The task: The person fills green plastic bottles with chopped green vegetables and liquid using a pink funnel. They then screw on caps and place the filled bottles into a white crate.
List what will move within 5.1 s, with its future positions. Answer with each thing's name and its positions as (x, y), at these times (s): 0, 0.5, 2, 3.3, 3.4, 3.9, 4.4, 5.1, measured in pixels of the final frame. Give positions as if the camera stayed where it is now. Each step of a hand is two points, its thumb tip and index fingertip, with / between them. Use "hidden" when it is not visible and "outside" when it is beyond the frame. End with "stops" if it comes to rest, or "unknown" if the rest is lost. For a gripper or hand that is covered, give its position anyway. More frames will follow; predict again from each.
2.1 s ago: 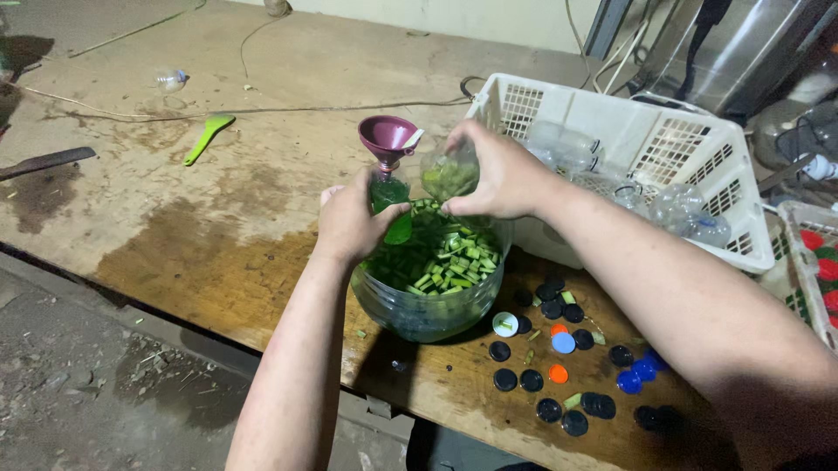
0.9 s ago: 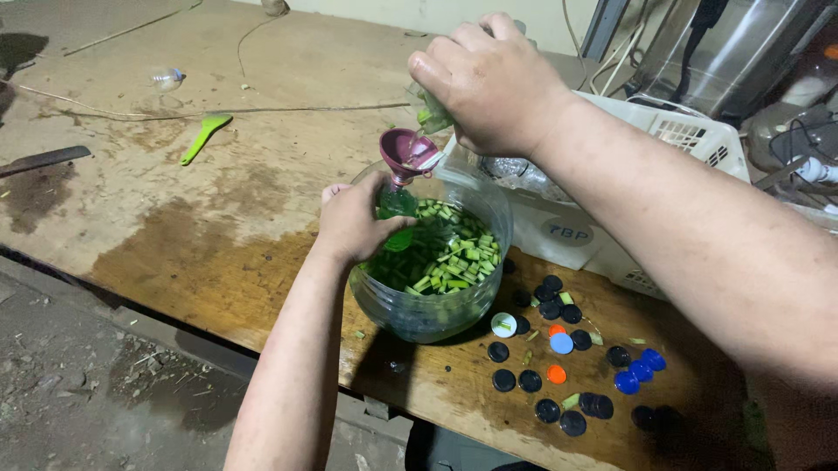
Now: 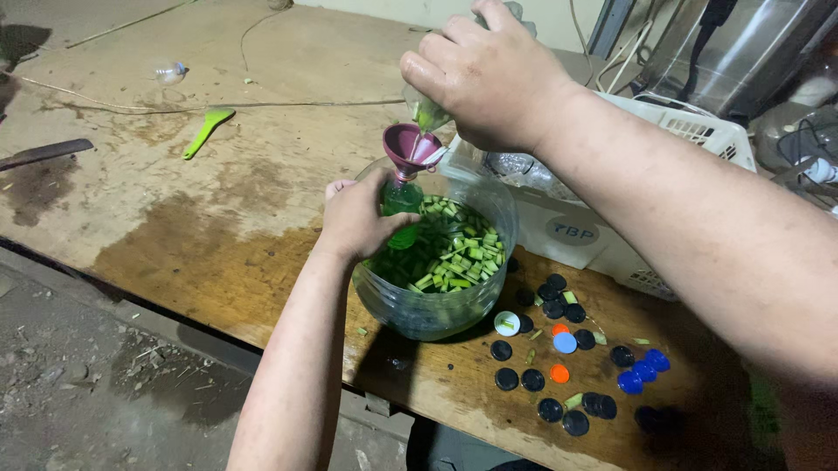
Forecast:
clear plastic scoop cup: (432, 99) (469, 73) (448, 197) (445, 104) (450, 102) (442, 237) (438, 272) (443, 276)
right hand: (442, 86)/(425, 70) (470, 115)/(477, 30) (463, 203)/(441, 165) (470, 116)/(444, 64) (469, 115)/(450, 64) (450, 247)/(426, 215) (448, 285)/(432, 252) (407, 183)/(427, 96)

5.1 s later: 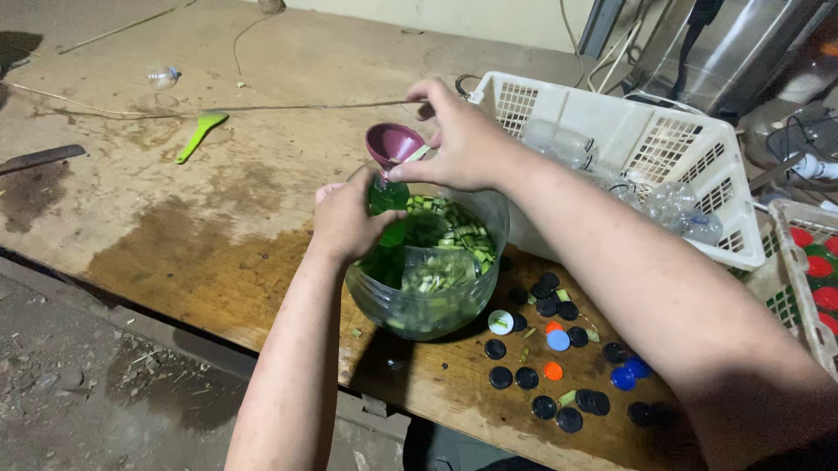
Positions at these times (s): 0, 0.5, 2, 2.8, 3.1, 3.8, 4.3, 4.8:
small plastic bottle of green liquid: (388, 209) (393, 214) (406, 217) (399, 209) (398, 209) (397, 203) (403, 198) (513, 240)
pink funnel: (394, 145) (394, 146) (412, 150) (449, 182) (442, 224) (461, 229) stops
left hand: (402, 217)/(382, 177) (407, 226)/(390, 183) (419, 225)/(398, 176) (415, 217)/(393, 174) (413, 218)/(392, 173) (412, 212)/(392, 162) (418, 205)/(398, 155) (532, 262)/(517, 192)
right hand: (396, 184)/(413, 99) (385, 182)/(390, 105) (398, 180)/(409, 121) (441, 206)/(452, 155) (434, 228)/(440, 172) (568, 196)/(577, 162) (637, 208)/(645, 178) (570, 315)/(571, 294)

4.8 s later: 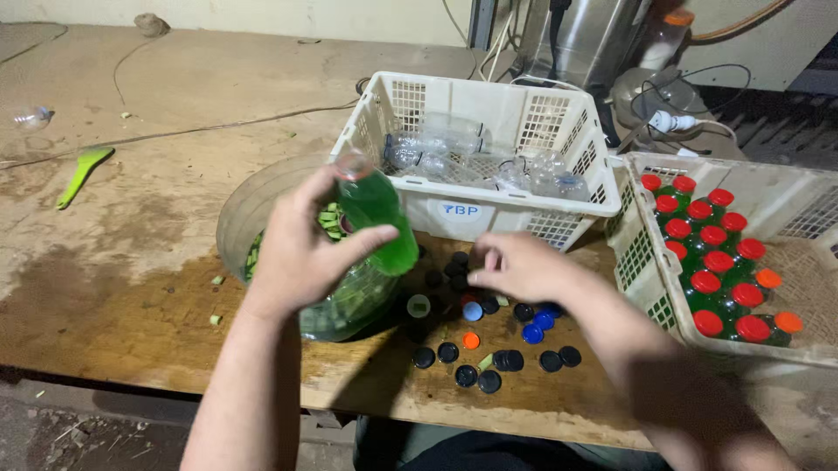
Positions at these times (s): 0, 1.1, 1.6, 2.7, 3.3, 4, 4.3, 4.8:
small plastic bottle of green liquid: (376, 216) (459, 278) (460, 279) (471, 290) (516, 298) (538, 310) (545, 315) (549, 304)
orange bottle cap: (469, 300) hidden hidden (534, 250) (527, 266) (556, 291) (564, 298) (567, 287)
left hand: (394, 232)/(373, 172) (473, 296)/(458, 241) (474, 294)/(460, 242) (486, 297)/(478, 253) (546, 316)/(533, 252) (564, 341)/(556, 300) (574, 346)/(569, 299) (584, 332)/(572, 289)
right hand: (473, 279)/(474, 260) (497, 331)/(489, 296) (474, 313)/(469, 293) (535, 259)/(540, 239) (540, 282)/(530, 256) (556, 313)/(565, 291) (548, 313)/(568, 300) (563, 312)/(568, 280)

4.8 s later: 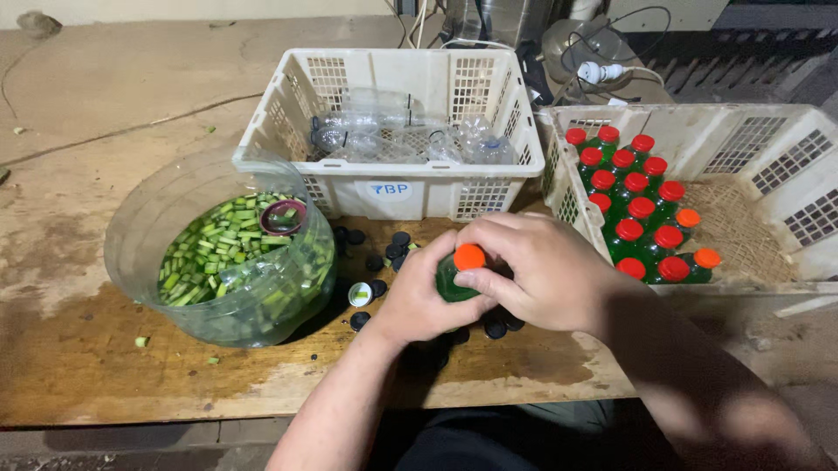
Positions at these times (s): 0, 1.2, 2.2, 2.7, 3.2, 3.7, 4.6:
small plastic bottle of green liquid: (458, 277) (485, 278) (580, 250) (745, 169) (763, 114) (678, 139) (652, 156)
orange bottle cap: (470, 258) (497, 260) (598, 218) (793, 130) (792, 84) (696, 117) (663, 145)
left hand: (494, 302)/(480, 259) (513, 301)/(507, 258) (602, 276)/(590, 210) (742, 195)/(754, 125) (709, 124)/(722, 88) (644, 115)/(656, 99) (646, 115)/(660, 91)
right hand: (464, 285)/(470, 250) (476, 284)/(506, 262) (578, 236)/(591, 209) (766, 147)/(786, 124) (771, 97)/(783, 77) (680, 125)/(690, 111) (657, 153)/(681, 119)

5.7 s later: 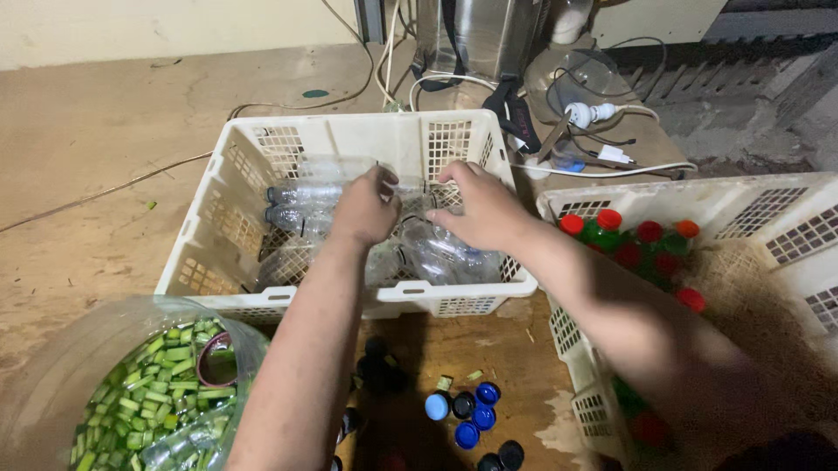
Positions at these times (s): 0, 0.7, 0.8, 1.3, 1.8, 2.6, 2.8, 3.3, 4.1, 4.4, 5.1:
empty clear bottle with dark neck ring: hidden hidden hidden hidden (415, 218) (449, 165) (451, 164) (377, 151) (435, 225) stops
left hand: (397, 196)/(392, 179) (406, 235)/(399, 215) (413, 245)/(400, 226) (405, 256)/(391, 243) (406, 175)/(389, 179) (417, 211)/(419, 191) (436, 187)/(436, 157) (397, 172)/(357, 140) (392, 245)/(380, 246) (396, 279)/(384, 277) (387, 292)/(378, 282)
right hand: (433, 217)/(443, 177) (439, 210)/(450, 183) (438, 211)/(449, 183) (440, 205)/(450, 181) (436, 206)/(446, 180) (448, 192)/(460, 164) (450, 186)/(459, 163) (450, 168)/(449, 158) (440, 198)/(447, 178) (439, 202)/(447, 183) (438, 209)/(444, 189)

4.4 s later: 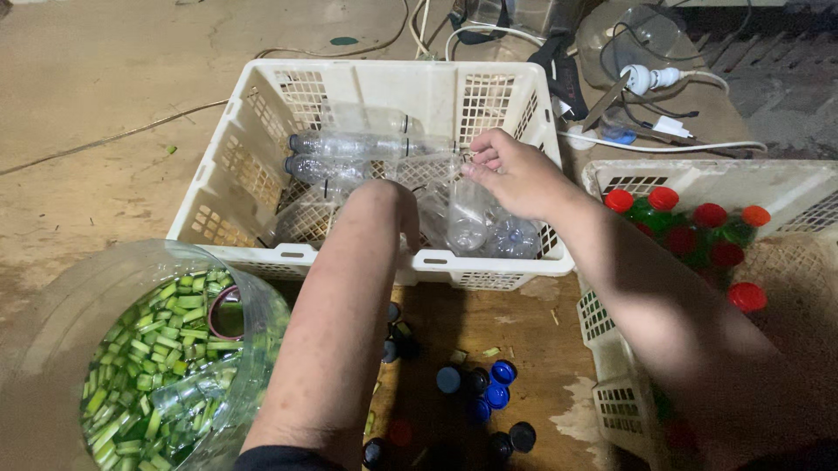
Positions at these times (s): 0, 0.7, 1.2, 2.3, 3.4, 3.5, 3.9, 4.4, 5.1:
pink funnel: (230, 314) (230, 314) (230, 314) (230, 314) (230, 314) (230, 314) (230, 314) (230, 314) (122, 331)
empty clear plastic bottle: hidden hidden (419, 241) (449, 152) (334, 60) (262, 96) (8, 323) (50, 361) (54, 338)
left hand: (411, 251)/(399, 248) (402, 264)/(393, 252) (425, 255)/(423, 240) (427, 152)/(440, 138) (385, 41)/(343, 10) (241, 68)/(208, 22) (81, 342)/outside (90, 366)/(15, 334) (93, 354)/(24, 331)
right hand: (465, 172)/(474, 150) (463, 179)/(471, 157) (463, 179)/(471, 156) (490, 136)/(491, 122) (497, 126)/(495, 120) (500, 124)/(498, 118) (480, 142)/(481, 129) (207, 355)/(196, 318) (141, 320)/(145, 320)

